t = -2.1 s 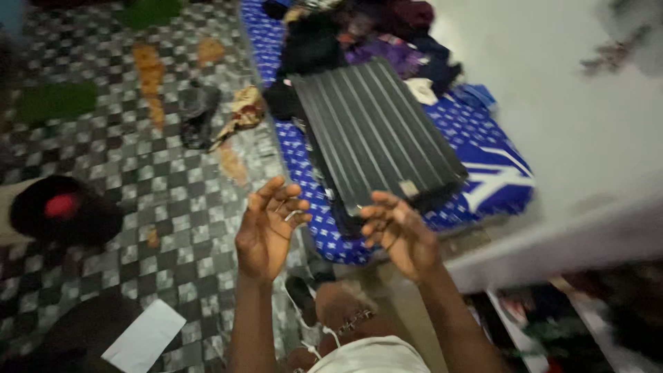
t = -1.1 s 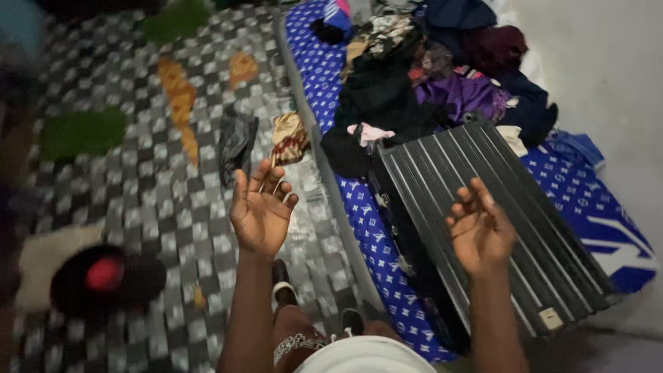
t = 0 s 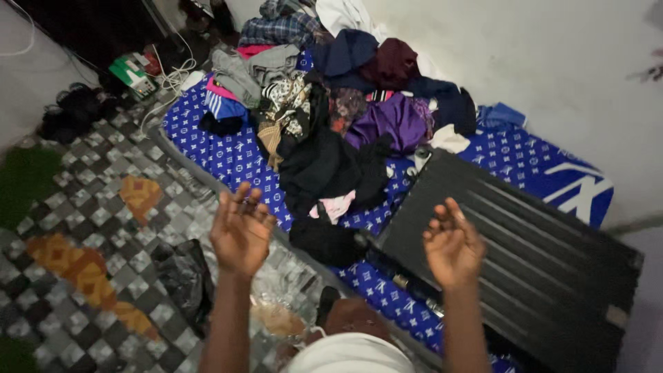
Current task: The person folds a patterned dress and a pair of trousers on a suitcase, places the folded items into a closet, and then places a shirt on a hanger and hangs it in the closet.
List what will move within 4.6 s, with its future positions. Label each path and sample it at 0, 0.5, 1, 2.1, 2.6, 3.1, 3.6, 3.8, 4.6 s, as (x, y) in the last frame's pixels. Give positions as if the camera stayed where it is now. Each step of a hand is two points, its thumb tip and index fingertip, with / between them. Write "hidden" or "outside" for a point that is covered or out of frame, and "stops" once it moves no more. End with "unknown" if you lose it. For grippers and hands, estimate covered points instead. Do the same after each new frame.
navy blue garment: (347, 57) (347, 57) (347, 57) (340, 77) (339, 149) (306, 173) (321, 201) (310, 191) (302, 135)
left hand: (219, 197)/(243, 186) (249, 112)/(270, 107) (241, 63)/(258, 60) (321, 75)/(318, 82) (297, 163)/(303, 169) (286, 114)/(300, 118) (292, 187)/(305, 182) (283, 161)/(290, 165) (266, 94)/(273, 94)
right hand: (463, 217)/(451, 201) (459, 123)/(447, 110) (399, 75)/(394, 64) (350, 104)/(347, 106) (337, 117)/(331, 118) (289, 147)/(290, 145) (327, 154)/(325, 155) (309, 140)/(307, 139) (348, 87)/(355, 89)

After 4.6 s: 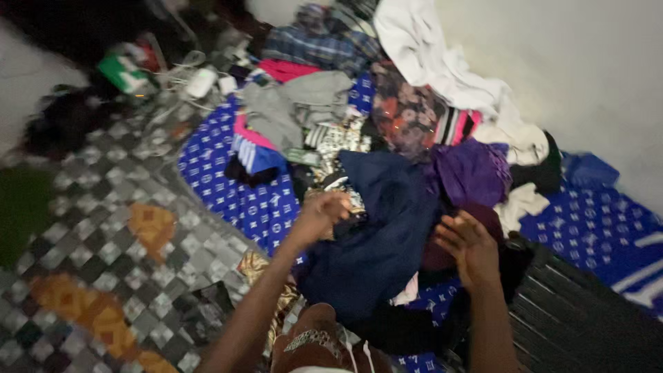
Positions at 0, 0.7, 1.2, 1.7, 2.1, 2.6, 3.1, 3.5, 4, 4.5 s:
red and grey floral dress: (404, 114) (381, 98) (370, 152) (334, 246) (365, 304) outside outside outside outside outside
left hand: (343, 205)/(348, 199) (363, 99)/(353, 85) (341, 199)/(355, 192) (304, 247)/(326, 247) (317, 305)/(330, 314) (324, 322)/(339, 314) outside outside outside outside
right hand: (461, 225)/(461, 216) (429, 229)/(422, 223) (439, 250)/(435, 244) (372, 233)/(356, 230) (440, 284)/(418, 268) outside outside outside outside outside

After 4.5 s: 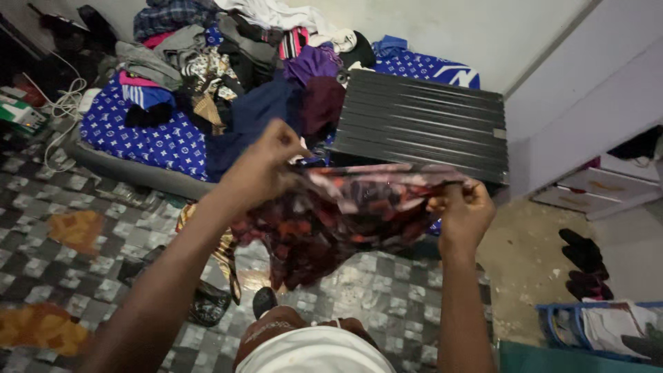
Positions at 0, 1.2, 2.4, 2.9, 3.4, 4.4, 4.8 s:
red and grey floral dress: (347, 212) (326, 211) (383, 150) (357, 257) (358, 274) (387, 264) (394, 267)
left hand: (296, 181)/(309, 155) (288, 194)/(303, 165) (307, 140)/(307, 144) (314, 227)/(322, 228) (321, 229)/(326, 204) (310, 236)/(322, 225) (327, 211)/(335, 200)
right hand: (450, 183)/(452, 182) (387, 189)/(402, 179) (443, 255)/(437, 254) (407, 289)/(414, 268) (420, 294)/(440, 273) (456, 274)/(459, 256) (465, 297)/(464, 287)

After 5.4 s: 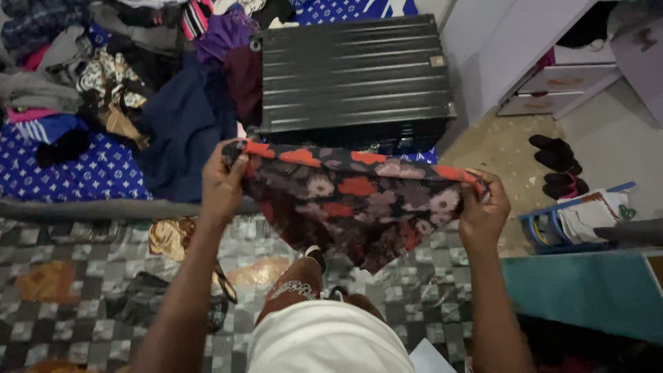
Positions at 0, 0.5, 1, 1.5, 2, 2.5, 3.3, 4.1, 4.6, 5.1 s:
red and grey floral dress: (354, 199) (332, 130) (298, 24) (315, 46) (315, 82) (327, 91) (322, 71) outside outside (326, 60)
left hand: (246, 155)/(246, 144) (227, 69)/(235, 78) outside outside (255, 90)/(250, 89) (279, 91)/(277, 98) (250, 57)/(256, 56) outside outside (263, 115)/(263, 113)
right hand: (465, 180)/(471, 172) (454, 93)/(459, 94) outside outside (369, 83)/(387, 75) (376, 74)/(371, 77) (394, 54)/(395, 57) outside outside (418, 97)/(415, 90)

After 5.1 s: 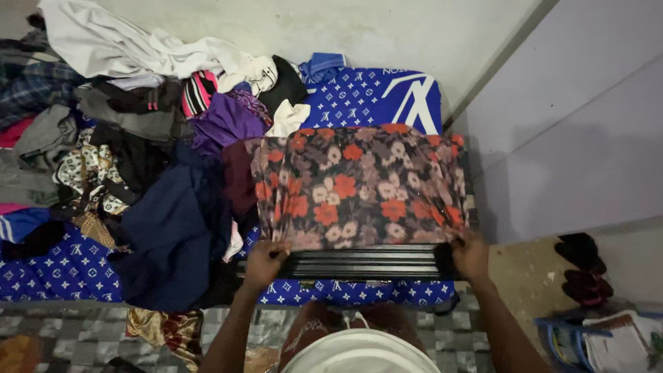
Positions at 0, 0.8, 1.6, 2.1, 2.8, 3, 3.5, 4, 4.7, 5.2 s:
red and grey floral dress: (359, 189) (370, 212) (383, 213) (382, 211) (375, 205) (373, 202) (353, 211) (350, 213) (360, 218) (363, 217)
left hand: (287, 250)/(286, 246) (270, 282)/(267, 267) (392, 238)/(380, 239) (475, 196)/(465, 185) (458, 185)/(458, 174) (428, 164)/(435, 157) (318, 195)/(312, 195) (316, 246)/(315, 246) (328, 261)/(318, 261) (342, 279)/(343, 287)
right hand: (457, 239)/(453, 230) (487, 270)/(497, 266) (502, 257)/(504, 259) (528, 252)/(526, 246) (473, 231)/(467, 214) (444, 237)/(436, 228) (331, 285)/(324, 269) (388, 283)/(388, 249) (446, 262)/(441, 252) (449, 249)/(446, 242)

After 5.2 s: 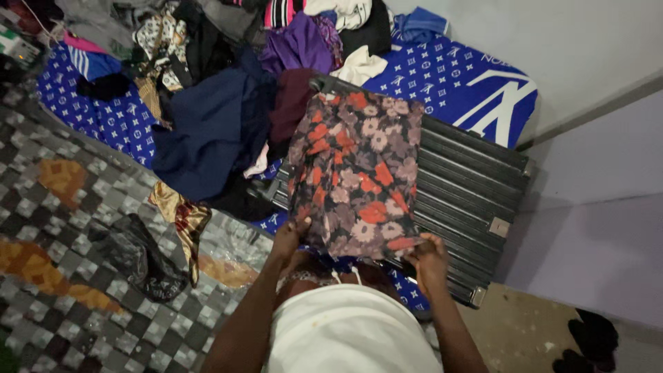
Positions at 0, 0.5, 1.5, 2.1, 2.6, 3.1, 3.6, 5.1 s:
red and grey floral dress: (355, 174) (338, 170) (396, 88) (366, 185) (352, 184) (345, 161) (356, 184) outside
left hand: (307, 220)/(305, 229) (283, 195)/(283, 191) (322, 131)/(324, 118) (305, 223)/(310, 222) (288, 178)/(296, 181) (311, 177)/(312, 167) (329, 184)/(327, 171) (579, 366)/outside
right hand: (421, 243)/(421, 235) (399, 216)/(403, 204) (472, 188)/(465, 173) (407, 279)/(418, 268) (448, 233)/(438, 221) (391, 198)/(401, 201) (409, 227)/(404, 218) outside

